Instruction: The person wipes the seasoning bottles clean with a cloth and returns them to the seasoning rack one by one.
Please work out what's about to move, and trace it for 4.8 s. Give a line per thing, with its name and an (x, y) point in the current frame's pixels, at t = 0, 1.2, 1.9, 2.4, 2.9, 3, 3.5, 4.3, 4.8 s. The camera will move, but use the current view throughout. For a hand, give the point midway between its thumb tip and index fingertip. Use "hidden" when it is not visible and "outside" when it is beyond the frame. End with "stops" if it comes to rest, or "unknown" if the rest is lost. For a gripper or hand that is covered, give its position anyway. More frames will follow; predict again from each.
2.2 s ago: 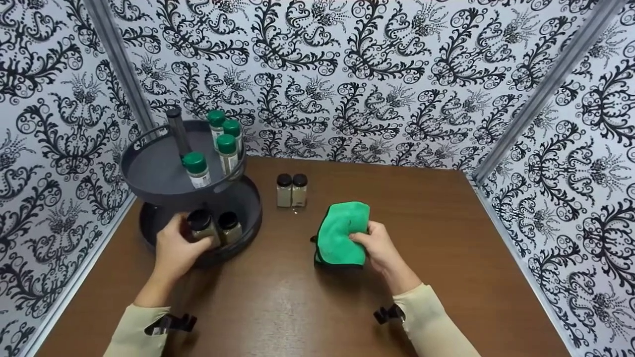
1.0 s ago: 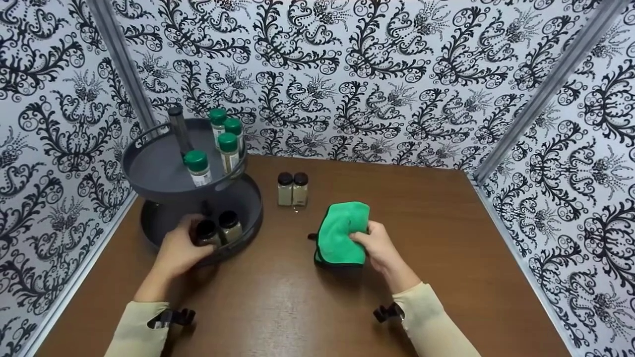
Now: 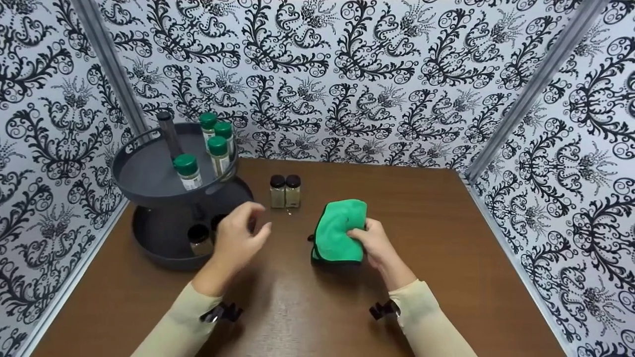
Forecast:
green cloth with black trim: (338, 232) (354, 240) stops
black-capped glass seasoning bottle: (293, 191) hidden hidden (303, 187) (307, 201) (304, 206) (292, 240) (295, 249) (294, 247)
left hand: (268, 219) (303, 183) (301, 183) (308, 185) (315, 197) (313, 202) (300, 234) (302, 245) (301, 254)
right hand: (349, 234) (374, 243) (357, 237) (352, 240) (354, 239) (354, 239) (374, 229) (370, 236) (363, 230)

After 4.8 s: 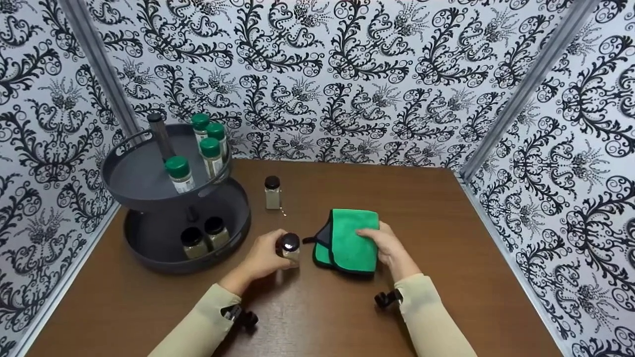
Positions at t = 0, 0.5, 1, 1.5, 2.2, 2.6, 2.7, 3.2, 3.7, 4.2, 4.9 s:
green cloth with black trim: (347, 241) (350, 228) (328, 225) (330, 230) (317, 223) (331, 242) (326, 236) (330, 234) (330, 235) (333, 239) (317, 228)
black-capped glass seasoning bottle: (290, 249) (299, 245) (319, 245) (321, 248) (311, 244) (320, 245) (317, 244) (319, 244) (320, 246) (320, 246) (311, 243)
left hand: (296, 256) (305, 250) (329, 249) (329, 250) (322, 248) stops
right hand: (359, 230) (362, 217) (341, 230) (337, 231) (331, 237) (337, 229) (333, 231) (336, 229) (334, 229) (335, 226) (328, 232)

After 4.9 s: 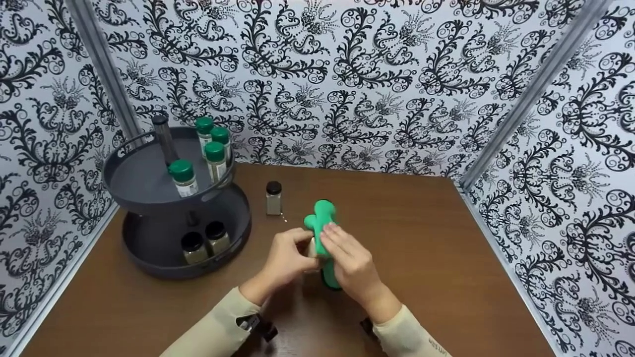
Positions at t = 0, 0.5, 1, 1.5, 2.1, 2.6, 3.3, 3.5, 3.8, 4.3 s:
green cloth with black trim: (321, 235) (323, 237) (322, 238) (321, 237) (329, 244) (327, 271) (320, 273) (328, 269) (328, 261) (329, 258)
black-capped glass seasoning bottle: (313, 250) (314, 250) (313, 249) (311, 249) (320, 251) (314, 239) (306, 231) stops
left hand: (325, 252) (325, 252) (323, 252) (322, 251) (327, 252) (321, 238) (314, 232) stops

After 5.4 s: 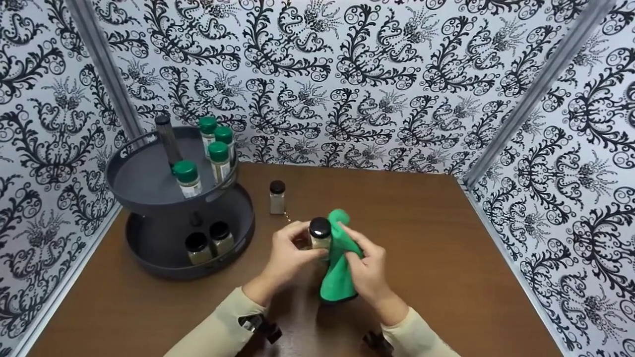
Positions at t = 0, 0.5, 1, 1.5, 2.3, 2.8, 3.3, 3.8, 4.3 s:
green cloth with black trim: (338, 262) (336, 268) (334, 270) (329, 274) (336, 262) (362, 236) (360, 237) (356, 239) (354, 240)
black-capped glass seasoning bottle: (320, 239) (320, 239) (318, 239) (317, 237) (312, 234) (303, 237) stops
left hand: (327, 241) (326, 240) (326, 240) (325, 240) (319, 237) (308, 242) (305, 244) stops
right hand: (342, 240) (339, 241) (337, 242) (333, 245) (342, 239) (375, 220) (374, 220) (369, 222) (367, 224)

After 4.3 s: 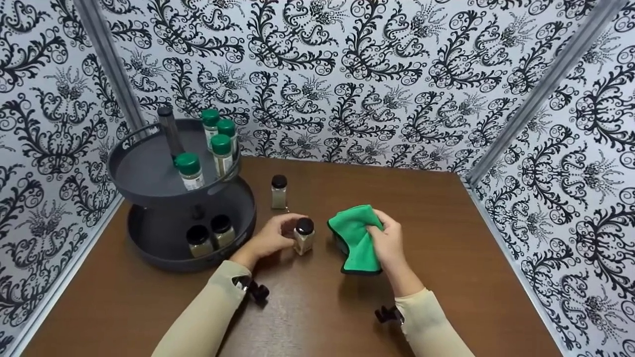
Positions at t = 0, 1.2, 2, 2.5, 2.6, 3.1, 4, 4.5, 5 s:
green cloth with black trim: (355, 236) (350, 255) (340, 267) (333, 269) (339, 262) (336, 265) (330, 268) (333, 267) (333, 257)
black-capped glass seasoning bottle: (304, 236) (322, 236) (319, 232) (318, 230) (319, 232) (320, 233) stops
left hand: (304, 235) (323, 238) (322, 235) (321, 233) (323, 234) (323, 237) stops
right hand: (369, 220) (351, 231) (339, 239) (336, 241) (341, 238) stops

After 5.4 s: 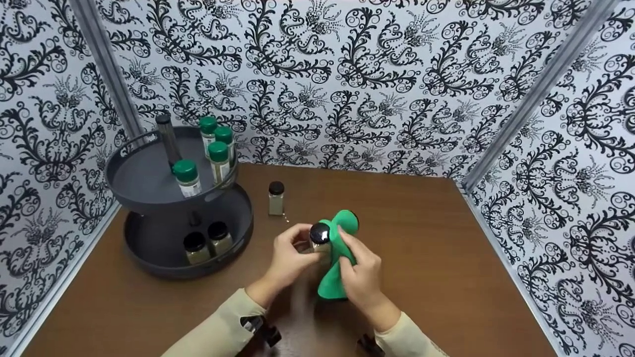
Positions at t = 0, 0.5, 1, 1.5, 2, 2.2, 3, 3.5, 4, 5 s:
green cloth with black trim: (336, 257) (336, 259) (334, 268) (328, 273) (331, 271) (333, 271) (357, 243) (358, 243) (355, 244) (349, 252)
black-capped glass seasoning bottle: (320, 243) (320, 241) (316, 237) (311, 235) (314, 237) (313, 236) (297, 233) (298, 237) (299, 238) (301, 243)
left hand: (323, 244) (322, 243) (320, 239) (316, 239) (318, 240) (317, 239) (300, 236) (301, 240) (296, 234) (302, 246)
right hand: (342, 244) (342, 242) (339, 244) (332, 248) (332, 245) (333, 244) (369, 223) (369, 224) (367, 225) (358, 230)

